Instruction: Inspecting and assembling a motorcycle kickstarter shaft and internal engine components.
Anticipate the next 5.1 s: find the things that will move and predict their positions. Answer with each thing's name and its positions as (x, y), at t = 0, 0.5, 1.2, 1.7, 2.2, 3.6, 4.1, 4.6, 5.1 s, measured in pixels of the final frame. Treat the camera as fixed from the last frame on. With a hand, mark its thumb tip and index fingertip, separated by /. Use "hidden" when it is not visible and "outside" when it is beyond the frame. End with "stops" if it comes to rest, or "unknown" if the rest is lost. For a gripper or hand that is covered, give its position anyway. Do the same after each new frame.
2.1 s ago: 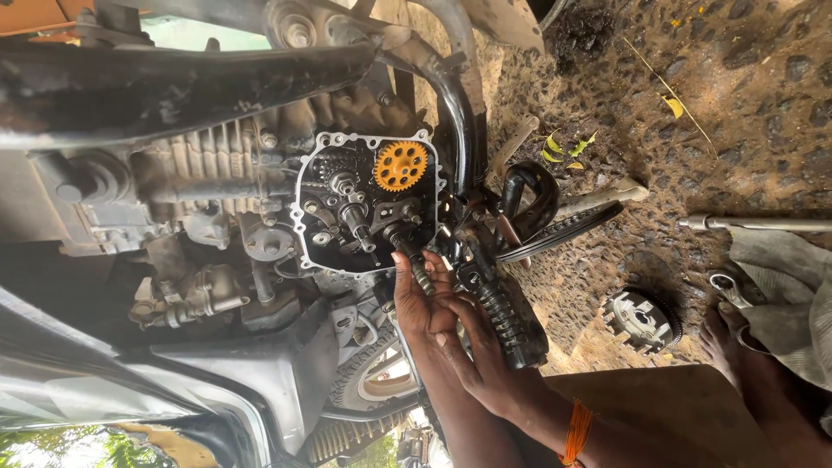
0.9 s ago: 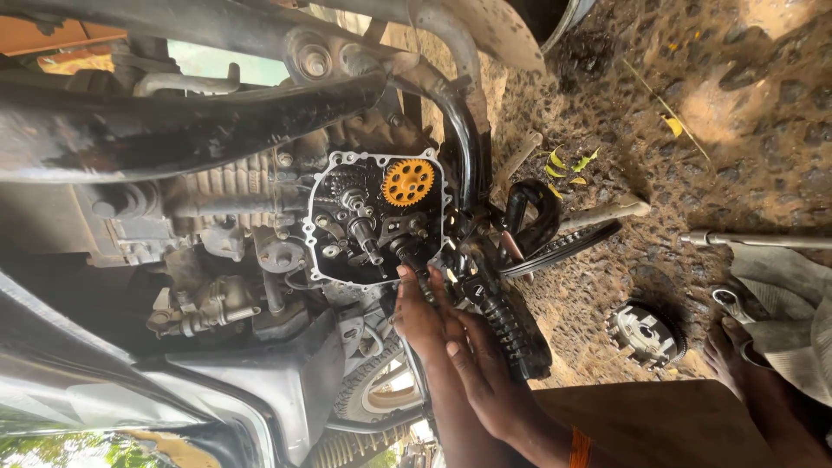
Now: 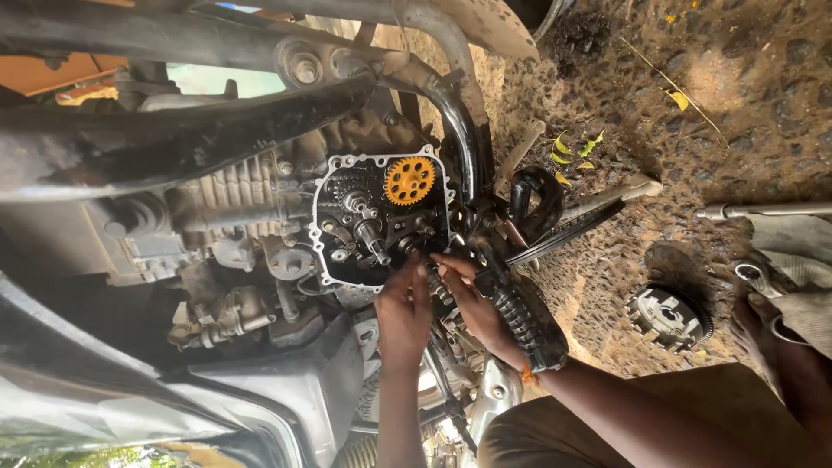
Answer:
splined kickstarter shaft: (430, 272) (428, 286) (425, 295) (426, 300) (427, 304) (421, 293) (415, 295) (422, 297) (418, 306)
left hand: (421, 274)/(412, 253) (419, 293)/(414, 268) (416, 301)/(411, 277) (418, 311)/(415, 286) (418, 312)/(412, 287) (439, 346)/(435, 330) (428, 291)/(444, 265) (425, 286)/(450, 271) (412, 296)/(435, 286)
right hand: (448, 273)/(439, 255) (450, 304)/(435, 278) (441, 304)/(438, 294) (438, 309)/(436, 287) (449, 311)/(442, 293) (440, 314)/(444, 280) (401, 329)/(391, 308) (413, 329)/(419, 323) (424, 339)/(428, 327)

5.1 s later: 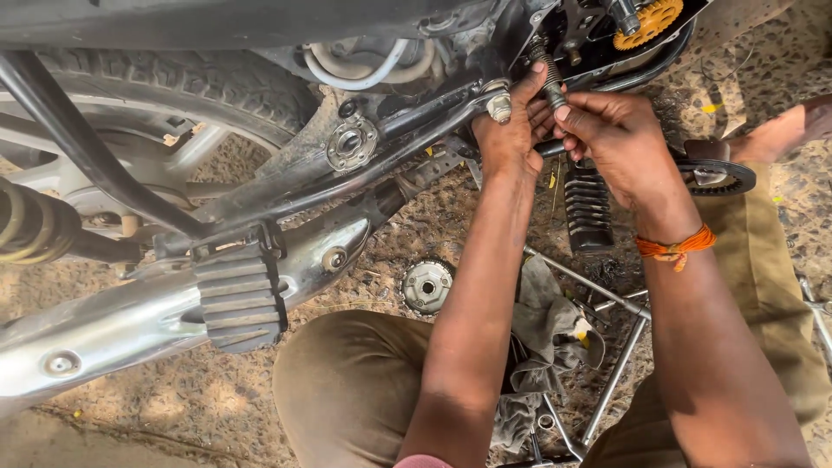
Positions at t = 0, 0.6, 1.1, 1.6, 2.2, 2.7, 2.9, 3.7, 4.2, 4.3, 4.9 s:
splined kickstarter shaft: (550, 81) (539, 77) (528, 84) (522, 79) (520, 90) (528, 87) (588, 86) (542, 104) (562, 107) (555, 109) (550, 117)
left hand: (541, 67)/(541, 83) (525, 50)/(532, 67) (522, 64)/(528, 80) (523, 62)/(519, 83) (530, 70)/(511, 95) (537, 141)/(528, 132) (555, 150)/(540, 130) (572, 160)/(543, 102) (594, 154)/(564, 99) (598, 154)/(564, 101) (610, 141)/(566, 93)
right hand: (560, 112)/(551, 108) (577, 120)/(566, 95) (593, 156)/(593, 117) (592, 159)/(591, 128) (591, 161)/(590, 129) (583, 149)/(586, 118) (665, 141)/(622, 116) (541, 142)/(523, 117) (558, 133)/(542, 112) (542, 129)/(525, 110) (533, 135)/(505, 130)

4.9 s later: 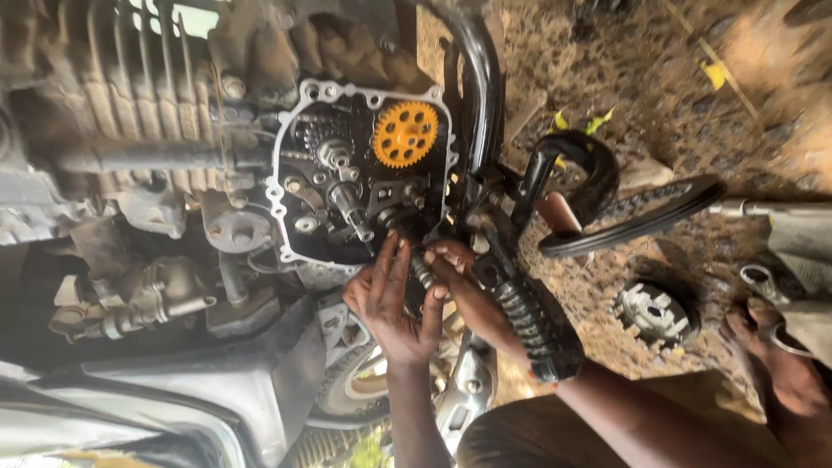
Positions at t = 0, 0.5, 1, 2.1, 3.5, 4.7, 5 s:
splined kickstarter shaft: (416, 257) (417, 255) (417, 256) (412, 265) (379, 287) (386, 232) (392, 220)
left hand: (444, 285)/(404, 243) (447, 283)/(403, 242) (447, 278)/(410, 246) (439, 293)/(397, 246) (421, 324)/(352, 263) (421, 269)/(409, 250) (440, 257)/(427, 252)
right hand: (431, 261)/(423, 254) (436, 256)/(431, 254) (444, 271)/(434, 251) (432, 261)/(427, 254) (399, 418)/(392, 393) (409, 267)/(385, 221) (412, 254)/(396, 222)

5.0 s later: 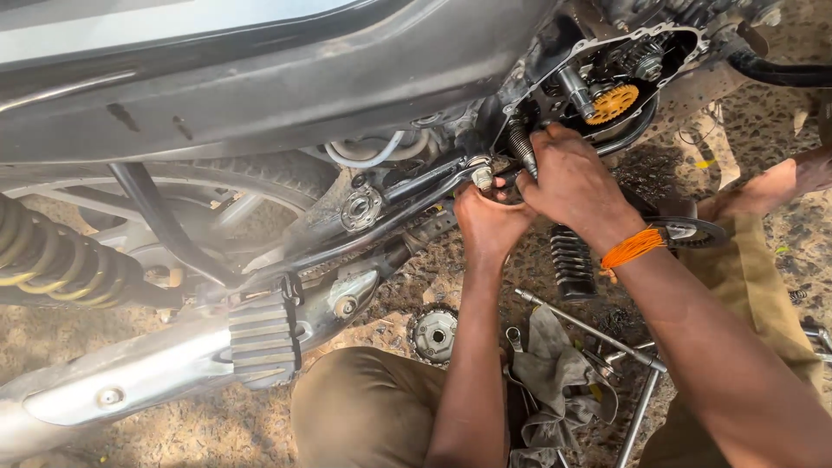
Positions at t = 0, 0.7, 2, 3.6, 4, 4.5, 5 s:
grey cloth rag: (553, 383) (553, 383) (553, 383) (553, 383) (544, 376) (574, 364) (526, 351)
left hand: (530, 192)/(502, 188) (545, 198)/(518, 173) (554, 196)/(510, 175) (564, 187)/(543, 185) (570, 183)/(541, 176) unknown
right hand: (527, 178)/(543, 150) (517, 175)/(509, 153) (516, 177)/(513, 160) (572, 337)/(595, 353) (541, 353)/(553, 355) (622, 335)/(599, 311) (534, 357)/(543, 360)

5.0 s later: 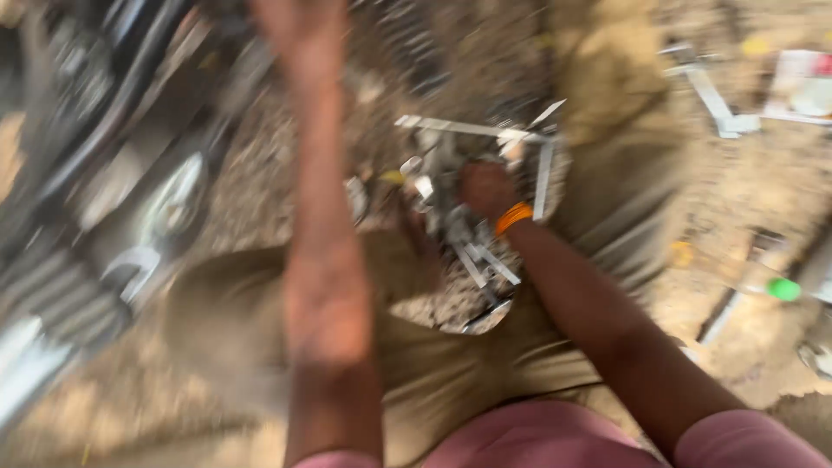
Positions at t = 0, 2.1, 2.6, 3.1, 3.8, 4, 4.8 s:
grey cloth rag: (455, 182) (508, 250) stops
steel pliers: hidden hidden outside outside outside outside (320, 48)
left hand: outside (396, 46)/(415, 39) outside outside outside outside outside

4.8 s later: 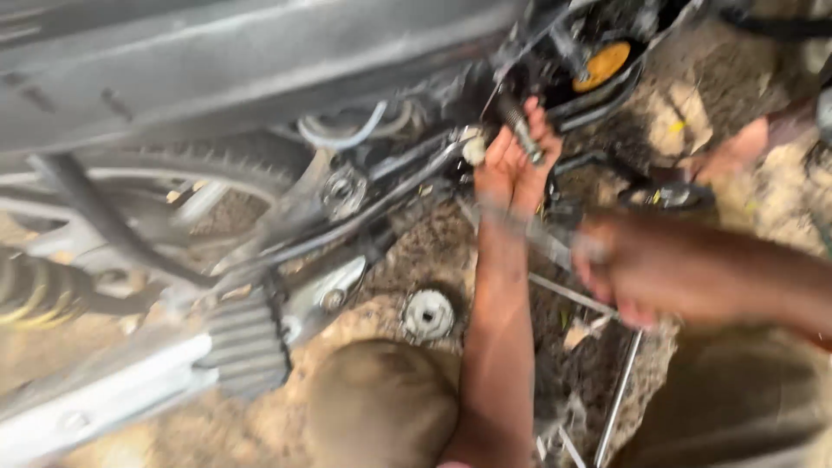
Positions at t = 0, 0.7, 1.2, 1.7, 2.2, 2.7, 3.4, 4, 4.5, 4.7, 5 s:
splined kickstarter shaft: (520, 129) (533, 120) (527, 133) (532, 133) (534, 144) (541, 144) (549, 157) (533, 149) (574, 242) (643, 269) (720, 217)
steel pliers: (539, 237) (546, 164) (538, 172) (532, 179) (564, 343) (534, 364) (566, 364) stops
left hand: (506, 125)/(530, 104) (521, 135)/(548, 106) (524, 128)/(547, 111) (526, 131)/(550, 115) (517, 126)/(550, 116) (521, 132)/(549, 119) (522, 125)/(544, 115) (510, 112)/(526, 125) (576, 197)/(593, 213) (631, 227)/(650, 254) (683, 252)/(670, 252)
right hand: (557, 257)/(565, 261) (559, 192)/(548, 195) (564, 213)/(561, 229) (574, 225)/(566, 227) (613, 410)/(598, 393) (574, 380)/(574, 372) (560, 208)/(581, 203) (560, 197)/(577, 170) (607, 200)/(571, 214) (686, 225)/(643, 260) (757, 217)/(672, 230)

